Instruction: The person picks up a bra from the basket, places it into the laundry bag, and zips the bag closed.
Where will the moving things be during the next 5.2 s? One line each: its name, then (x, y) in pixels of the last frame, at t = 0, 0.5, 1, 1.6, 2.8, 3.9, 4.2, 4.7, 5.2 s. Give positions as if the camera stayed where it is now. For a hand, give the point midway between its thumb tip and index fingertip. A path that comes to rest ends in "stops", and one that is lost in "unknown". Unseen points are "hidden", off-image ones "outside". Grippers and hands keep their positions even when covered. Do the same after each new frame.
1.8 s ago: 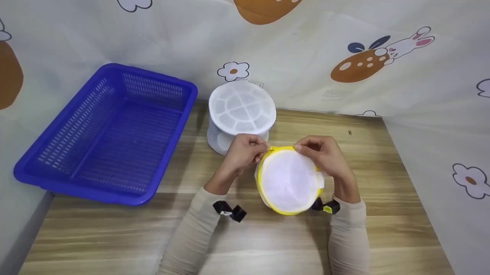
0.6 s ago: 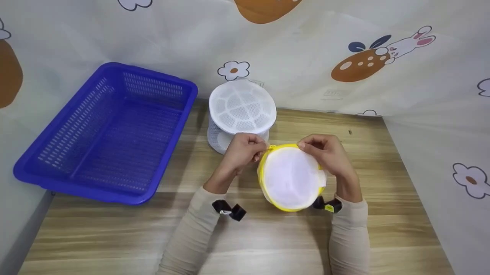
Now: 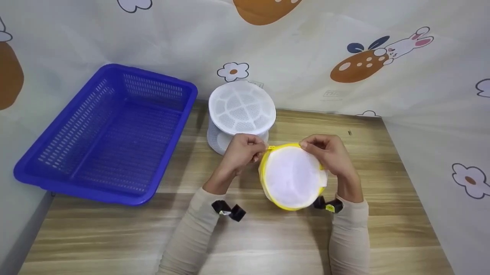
white mesh laundry bag with yellow zipper: (292, 176) (293, 174) (290, 173) (280, 178) (282, 177) (286, 175) (287, 173) stops
right hand: (299, 147) (301, 146) (298, 146) (286, 153) (286, 150) (294, 148) (296, 147) (298, 145) (300, 145)

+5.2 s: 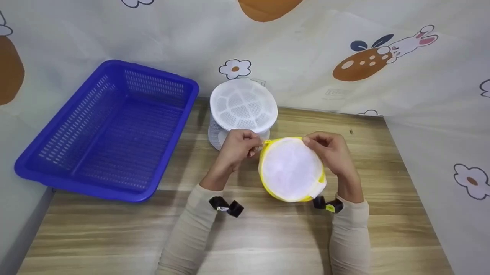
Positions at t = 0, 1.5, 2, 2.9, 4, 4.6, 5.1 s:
white mesh laundry bag with yellow zipper: (292, 170) (290, 166) (282, 173) (287, 174) (290, 172) stops
right hand: (302, 143) (301, 141) (289, 146) (288, 145) (292, 142) stops

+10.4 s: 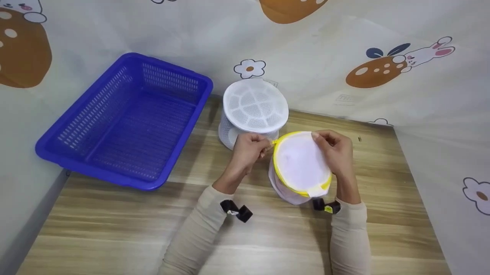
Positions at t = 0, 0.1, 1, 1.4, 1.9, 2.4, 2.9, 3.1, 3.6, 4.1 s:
white mesh laundry bag with yellow zipper: (301, 167) (301, 166) (301, 165) (302, 165) (302, 164) (293, 167) (290, 173) (288, 175) (290, 177) (292, 176)
right hand: (310, 137) (311, 137) (312, 136) (314, 135) (314, 135) (307, 142) (296, 144) stops

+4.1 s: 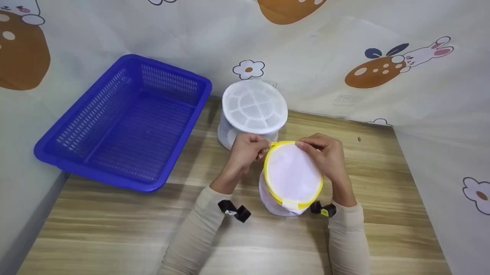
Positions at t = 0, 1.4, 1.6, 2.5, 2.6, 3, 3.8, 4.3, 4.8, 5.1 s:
white mesh laundry bag with yellow zipper: (292, 177) (293, 175) (294, 174) (295, 172) (296, 172) (297, 171) stops
right hand: (296, 145) (300, 142) (301, 142) (304, 140) (305, 140) (306, 139) stops

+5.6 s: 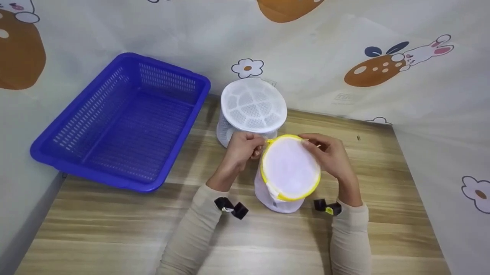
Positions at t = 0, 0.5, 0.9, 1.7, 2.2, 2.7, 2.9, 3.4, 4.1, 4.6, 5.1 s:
right hand: (299, 141) (290, 147) (294, 146) (299, 143) (301, 142) (302, 141) (302, 141) (303, 140) (304, 140) stops

